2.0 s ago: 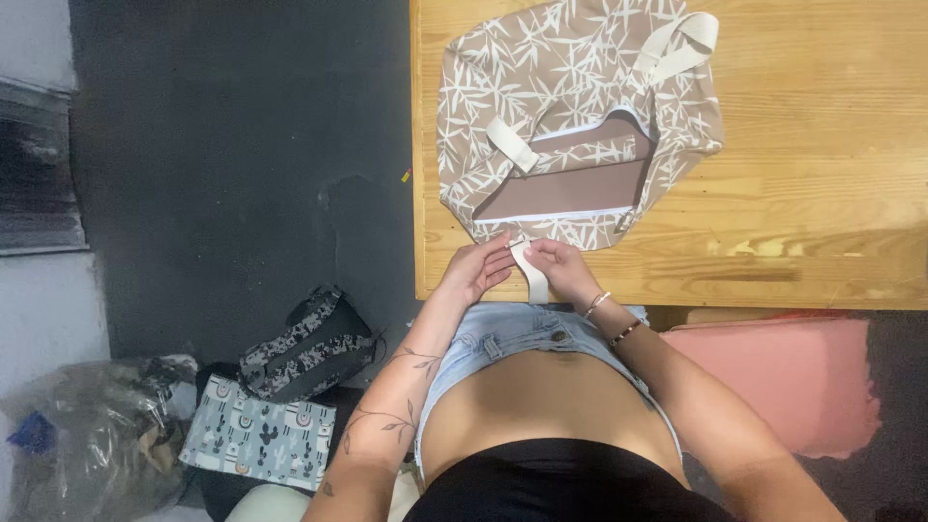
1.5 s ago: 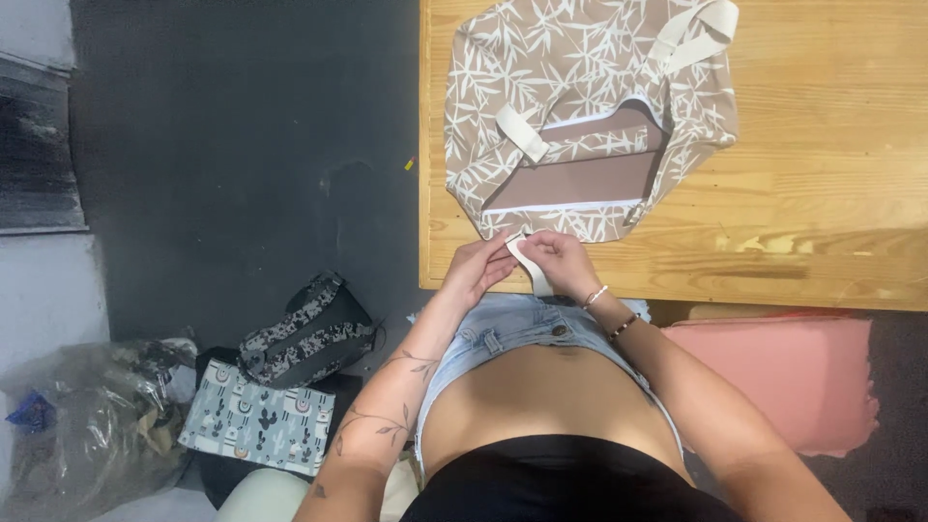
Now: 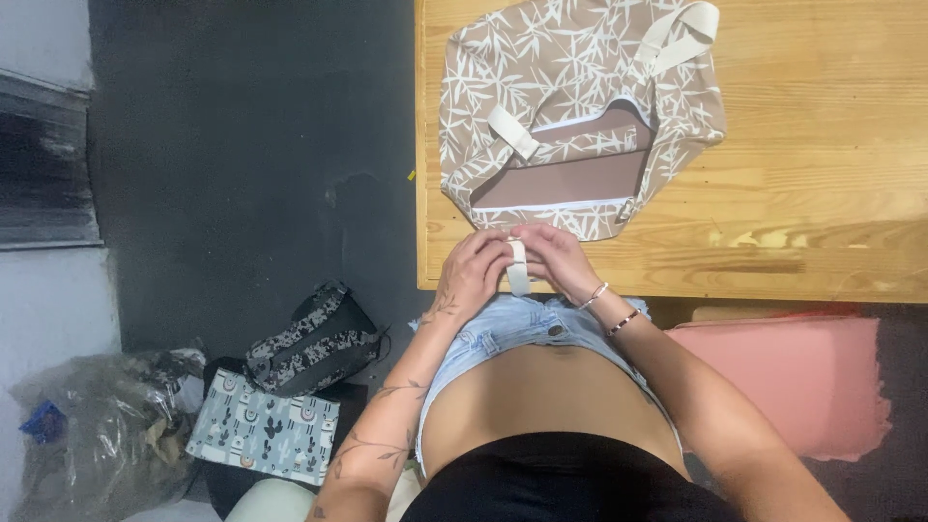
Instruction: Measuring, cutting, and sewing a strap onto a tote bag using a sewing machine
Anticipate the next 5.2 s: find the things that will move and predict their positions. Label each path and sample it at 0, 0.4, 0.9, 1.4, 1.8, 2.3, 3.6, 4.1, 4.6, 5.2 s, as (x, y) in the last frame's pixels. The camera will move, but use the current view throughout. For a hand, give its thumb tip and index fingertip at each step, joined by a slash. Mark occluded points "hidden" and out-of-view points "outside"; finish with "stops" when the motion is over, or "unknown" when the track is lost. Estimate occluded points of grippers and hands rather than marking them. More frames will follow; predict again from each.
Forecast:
left hand: (513, 258)/(511, 256) (510, 246)/(510, 244) (519, 246)/(514, 242) (523, 248)/(512, 242) (524, 257)/(511, 246) (523, 247)/(515, 244) (511, 194)/(503, 192) (510, 199)/(502, 200) (517, 220)/(514, 223) (508, 228)/(503, 230)
right hand: (519, 236)/(513, 229) (519, 248)/(517, 235) (521, 248)/(523, 230) (520, 247)/(522, 232) (523, 247)/(523, 235) (524, 240)/(523, 230) (530, 189)/(535, 176) (529, 194)/(535, 182) (519, 203)/(525, 188) (521, 225)/(526, 212)

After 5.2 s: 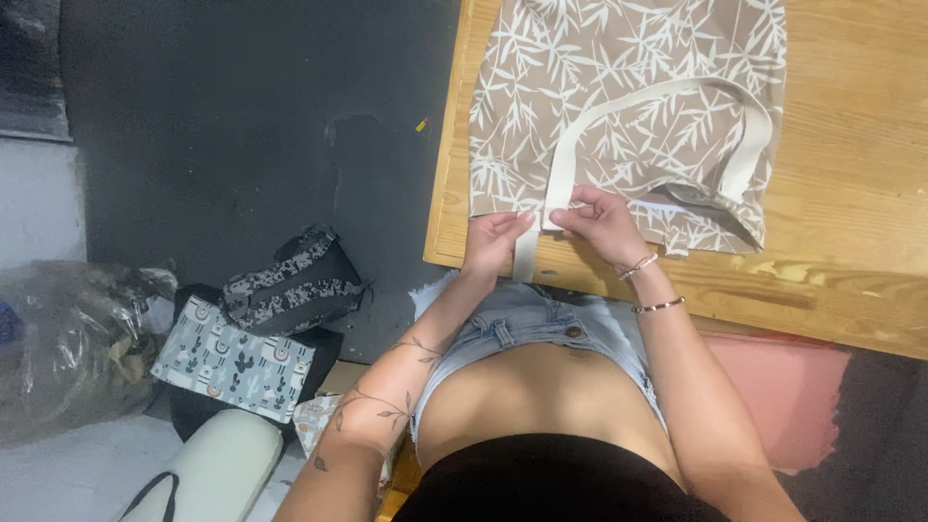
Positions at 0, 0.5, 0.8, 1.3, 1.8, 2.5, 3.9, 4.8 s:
beige leaf-print tote bag: (626, 113) (628, 113) (626, 115) (628, 119) (629, 121) (629, 120) (631, 134) (635, 126)
left hand: (534, 215)/(526, 215) (539, 228)/(532, 218) (535, 231)/(531, 223) (539, 226)/(534, 217) (540, 230)/(535, 218) (544, 232)/(537, 224) (534, 263)/(527, 255) (537, 265)/(530, 257)
right hand: (550, 216)/(557, 201) (542, 225)/(550, 206) (544, 228)/(551, 208) (551, 226)/(550, 212) (547, 228)/(549, 216) (555, 217)/(556, 208) (546, 238)/(564, 216) (724, 260)/(728, 259)

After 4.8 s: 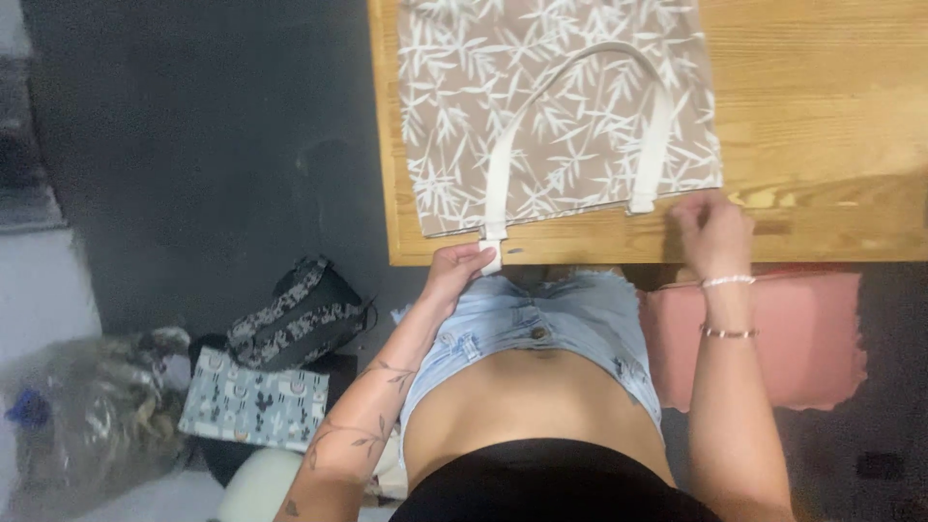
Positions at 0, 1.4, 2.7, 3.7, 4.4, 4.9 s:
right hand: (677, 211)/(682, 208) (504, 262)/(502, 256) (501, 261)/(503, 256) (500, 254)/(499, 248) (504, 231)/(511, 230) (505, 218)/(510, 217)

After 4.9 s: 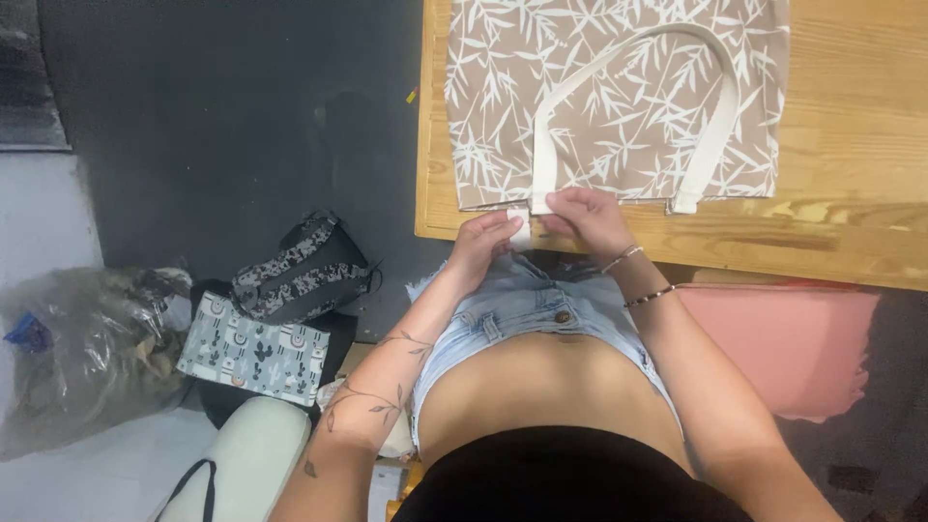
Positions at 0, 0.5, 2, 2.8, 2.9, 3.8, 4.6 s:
beige leaf-print tote bag: (616, 87) (616, 87) (617, 87) (639, 69) (642, 71) (649, 86) (649, 86)
cream webbing strap: (519, 233) (522, 232) (522, 232) (576, 248) (599, 256) (656, 322) (705, 343)
left hand: (521, 222)/(518, 216) (522, 216)/(517, 207) (525, 218)/(520, 205) (520, 199)/(520, 191) (517, 203)/(519, 196) (815, 336)/(813, 341) (789, 350)/(795, 293)
right hand: (542, 198)/(546, 198) (549, 207)/(555, 197) (551, 214)/(557, 197) (607, 283)/(596, 274) (664, 298)/(654, 288) (700, 392)/(703, 377) (819, 308)/(772, 315)

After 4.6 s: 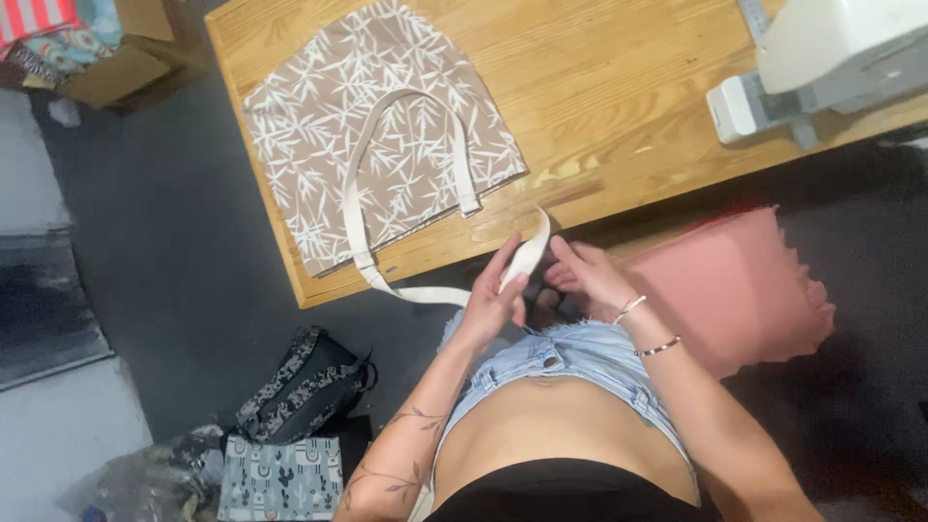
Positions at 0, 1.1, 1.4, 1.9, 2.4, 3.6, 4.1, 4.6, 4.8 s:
cream webbing strap: (461, 297) (463, 277) (485, 255) (494, 245) (487, 240) (476, 238) (470, 239) (476, 240) (481, 239)
left hand: (525, 277)/(515, 233) (473, 218)/(465, 212) (453, 187)/(459, 203) (463, 195)/(457, 198) (460, 202)/(457, 201) (448, 196)/(446, 201) (457, 219)/(458, 218) (459, 211)/(465, 216) (465, 212)/(467, 215)
right hand: (555, 237)/(551, 258) (511, 216)/(511, 217) (495, 212)/(501, 214) (486, 207)/(490, 209) (472, 205)/(477, 205) (466, 213)/(474, 206) (466, 214)/(470, 212) (471, 217)/(481, 210) (487, 213)/(488, 206)

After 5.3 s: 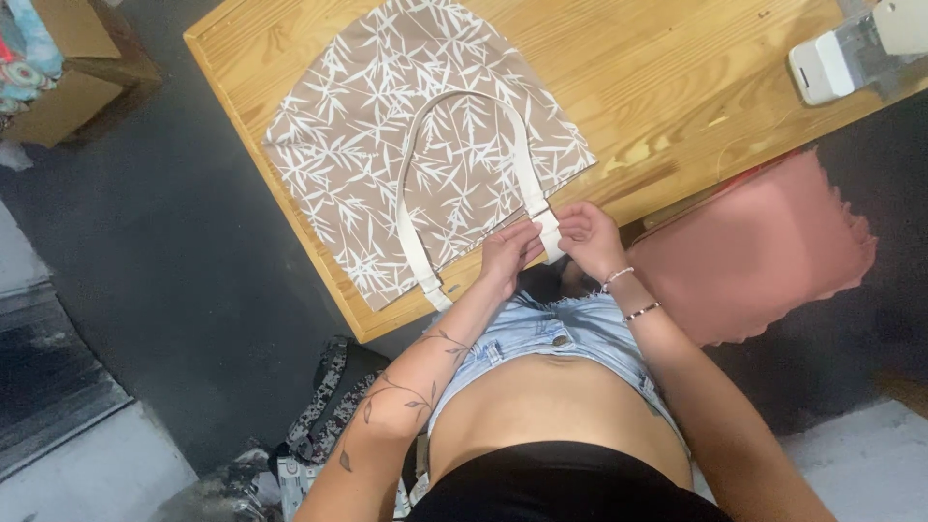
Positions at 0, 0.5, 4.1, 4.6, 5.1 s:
cream webbing strap: (552, 244) (553, 241) hidden (579, 249) (574, 246)
small metal thread snips: hidden hidden outside outside (668, 105)
right hand: (555, 241)/(558, 212) (555, 225)/(562, 211) outside outside (671, 143)/(676, 132)

